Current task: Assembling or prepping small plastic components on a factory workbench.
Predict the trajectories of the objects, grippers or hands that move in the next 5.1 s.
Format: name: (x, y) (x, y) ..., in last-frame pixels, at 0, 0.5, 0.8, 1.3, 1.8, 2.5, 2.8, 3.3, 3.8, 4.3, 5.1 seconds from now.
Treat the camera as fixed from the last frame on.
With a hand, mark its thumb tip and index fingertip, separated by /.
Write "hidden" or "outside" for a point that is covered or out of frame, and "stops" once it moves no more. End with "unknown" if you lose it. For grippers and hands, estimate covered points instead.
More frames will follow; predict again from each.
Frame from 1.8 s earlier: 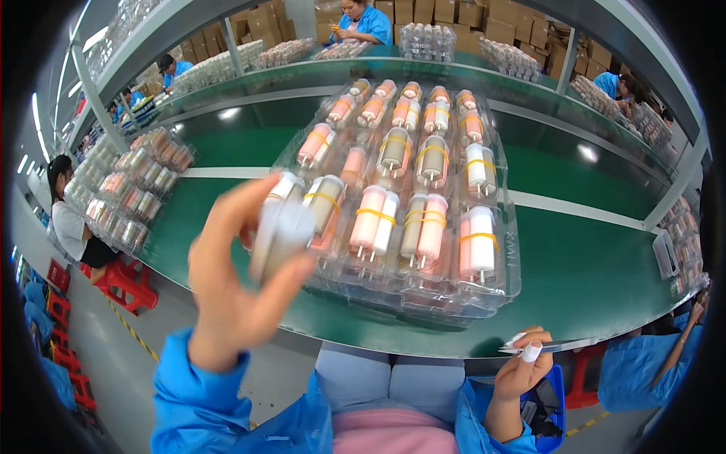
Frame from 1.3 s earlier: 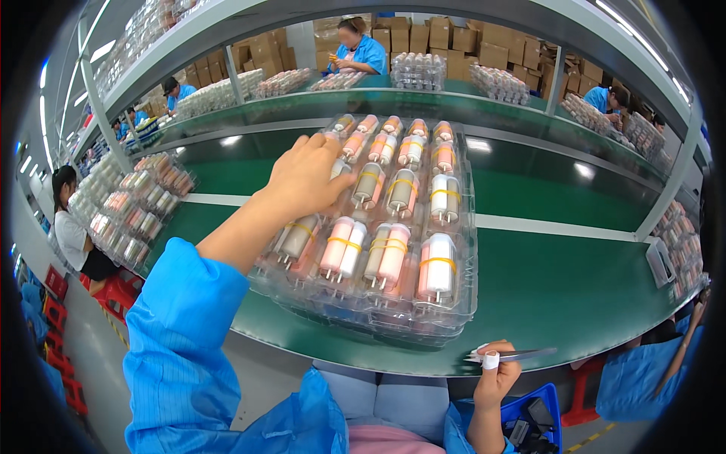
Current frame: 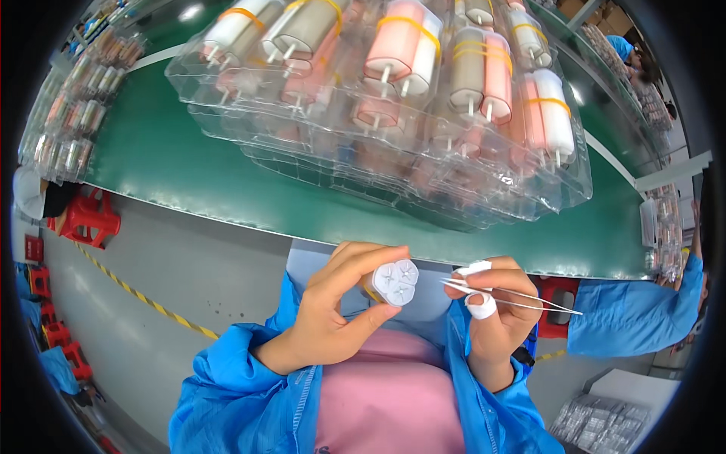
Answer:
metal tweezers: (510, 297) (480, 311) (479, 307) (484, 304) (483, 301) (480, 301) (480, 306) (488, 296) (483, 302) (503, 280) (493, 294)
rubber-banded bundle of small bottles: (389, 281) (390, 291) (389, 290) (394, 290) (394, 288) (391, 285) (390, 283) (393, 283) (392, 281) (391, 289) (398, 294)
left hand: (394, 306)/(400, 247) (394, 302)/(409, 253) (395, 298)/(411, 251) (396, 294)/(415, 251) (392, 296)/(414, 251) (392, 292)/(414, 248) (391, 293)/(411, 247) (402, 304)/(411, 245) (400, 301)/(413, 246) (410, 314)/(408, 253) (404, 317)/(414, 256)
right hand: (459, 293)/(467, 275) (415, 314)/(427, 291) (413, 307)/(426, 286) (419, 303)/(430, 285) (420, 301)/(431, 282) (418, 298)/(427, 282) (413, 295)/(420, 280) (426, 294)/(431, 277) (419, 295)/(424, 278) (455, 291)/(468, 258) (433, 300)/(451, 272)

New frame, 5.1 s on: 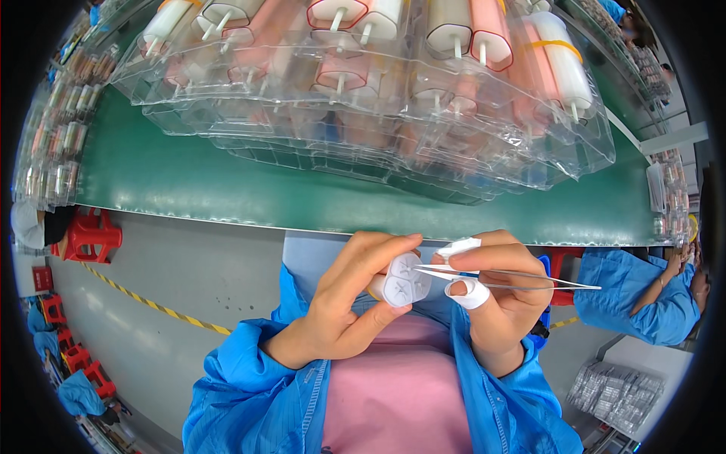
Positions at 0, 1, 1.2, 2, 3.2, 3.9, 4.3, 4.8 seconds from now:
metal tweezers: (506, 278) (504, 278) (503, 278) (506, 278) (516, 286) (504, 296) (503, 291) (503, 289)
right hand: (438, 288)/(456, 255) (440, 284)/(449, 261) (439, 283)/(448, 260) (440, 287)/(447, 267) (449, 291)/(465, 262) (437, 298)/(443, 276) (432, 295)/(441, 276) (435, 294)/(448, 273)

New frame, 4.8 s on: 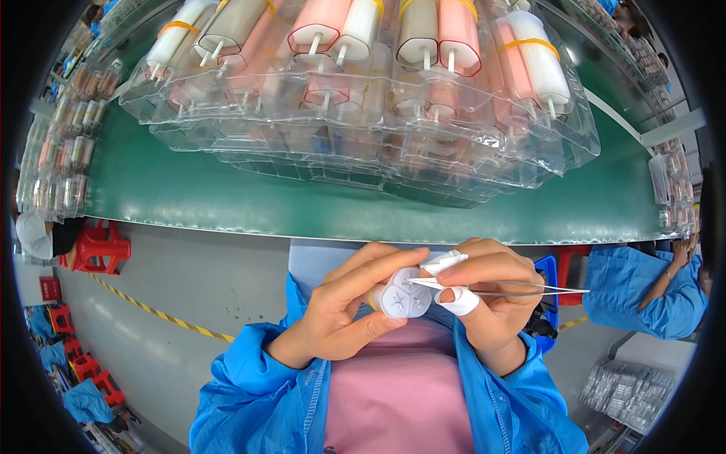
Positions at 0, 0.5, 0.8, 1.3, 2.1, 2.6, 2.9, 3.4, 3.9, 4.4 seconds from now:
metal tweezers: (498, 288) (498, 290) (498, 286) (500, 284) (506, 272) (498, 299) (496, 295) (498, 292) (495, 292) (501, 279)
rubber-banded bundle of small bottles: (399, 294) (400, 293) (402, 294) (403, 292) (394, 280) (397, 280) (397, 279) stops
left hand: (408, 323)/(422, 251) (412, 319)/(421, 248) (410, 321)/(421, 250) (409, 314)/(422, 251) (405, 312)/(400, 234) (404, 301)/(405, 237) (404, 300)/(406, 237) (405, 298)/(408, 238) (403, 292)/(405, 238) (398, 290)/(404, 234)
right hand: (431, 295)/(442, 274) (429, 297)/(438, 276) (431, 295)/(440, 276) (435, 294)/(446, 273) (457, 288)/(465, 250) (428, 308)/(438, 280) (425, 306)/(435, 278) (430, 300)/(438, 278) (424, 293)/(429, 274) (429, 288)/(432, 269)

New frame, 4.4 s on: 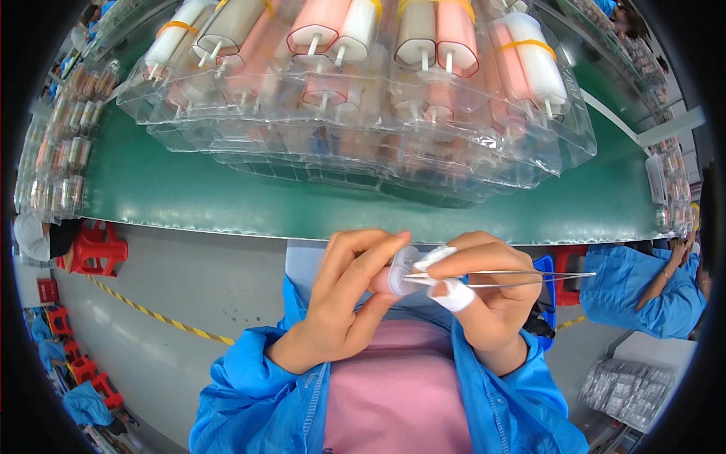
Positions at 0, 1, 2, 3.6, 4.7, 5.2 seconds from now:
left hand: (396, 290)/(403, 234) (401, 287)/(412, 235) (407, 303)/(412, 243) (403, 300)/(408, 242) (404, 295)/(409, 237) (406, 293)/(411, 235)
right hand: (428, 288)/(431, 268) (426, 289)/(430, 271) (439, 290)/(448, 263) (440, 294)/(453, 268) (423, 295)/(431, 273) (425, 292)/(432, 271)

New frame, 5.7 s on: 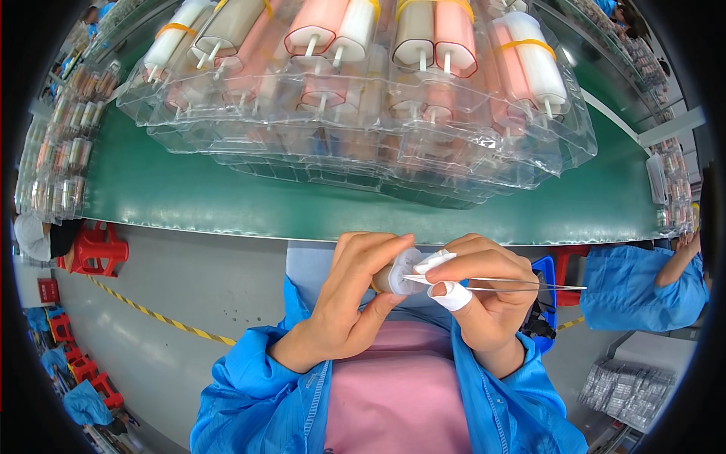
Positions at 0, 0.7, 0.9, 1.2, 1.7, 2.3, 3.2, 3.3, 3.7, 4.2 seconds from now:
metal tweezers: (495, 284) (491, 282) (497, 289) (510, 274) (505, 278) (506, 278) (505, 276) (505, 277) (503, 280) (531, 273)
left hand: (407, 294)/(409, 238) (396, 290)/(407, 240) (391, 288)/(406, 238) (400, 300)/(411, 243) (403, 306)/(409, 244) (405, 308)/(409, 248) (406, 305)/(408, 245) (406, 304)/(408, 245) (403, 301)/(411, 247) (401, 300)/(402, 237)
right hand: (427, 289)/(432, 272) (419, 284)/(421, 270) (419, 285)/(419, 270) (442, 289)/(453, 264) (439, 288)/(449, 265) (438, 282)/(446, 262) (439, 276)/(445, 261) (438, 276)/(442, 261) (431, 276)/(432, 264) (468, 279)/(481, 249)

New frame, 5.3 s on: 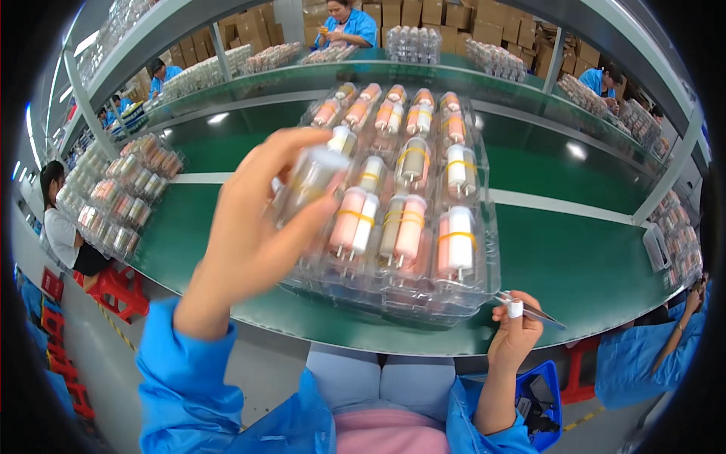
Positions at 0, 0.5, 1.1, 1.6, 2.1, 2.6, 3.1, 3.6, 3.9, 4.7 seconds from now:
metal tweezers: (531, 311) (523, 311) (534, 329) (459, 353) (442, 378) (441, 373) (439, 367) (435, 369) (435, 367) (441, 368)
rubber-banded bundle of small bottles: (310, 188) (345, 169) (379, 152) (379, 152) hidden hidden hidden hidden hidden hidden
rubber-banded bundle of small bottles: (413, 162) (413, 162) (309, 194) (362, 363) (375, 376) (375, 376) (375, 376) (376, 377) stops
left hand: (321, 206)/(317, 140) (396, 139)/(381, 120) (317, 202)/(283, 137) (371, 384)/(369, 337) (385, 395)/(382, 353) unknown
right hand: (514, 303)/(516, 293) (501, 305)/(507, 295) (515, 320)/(512, 314) (424, 353)/(425, 341) (398, 388)/(402, 371) (401, 440)/(395, 403) (401, 380)/(406, 358) (394, 380)/(397, 363) (396, 376)/(397, 362) (395, 372)/(393, 361)

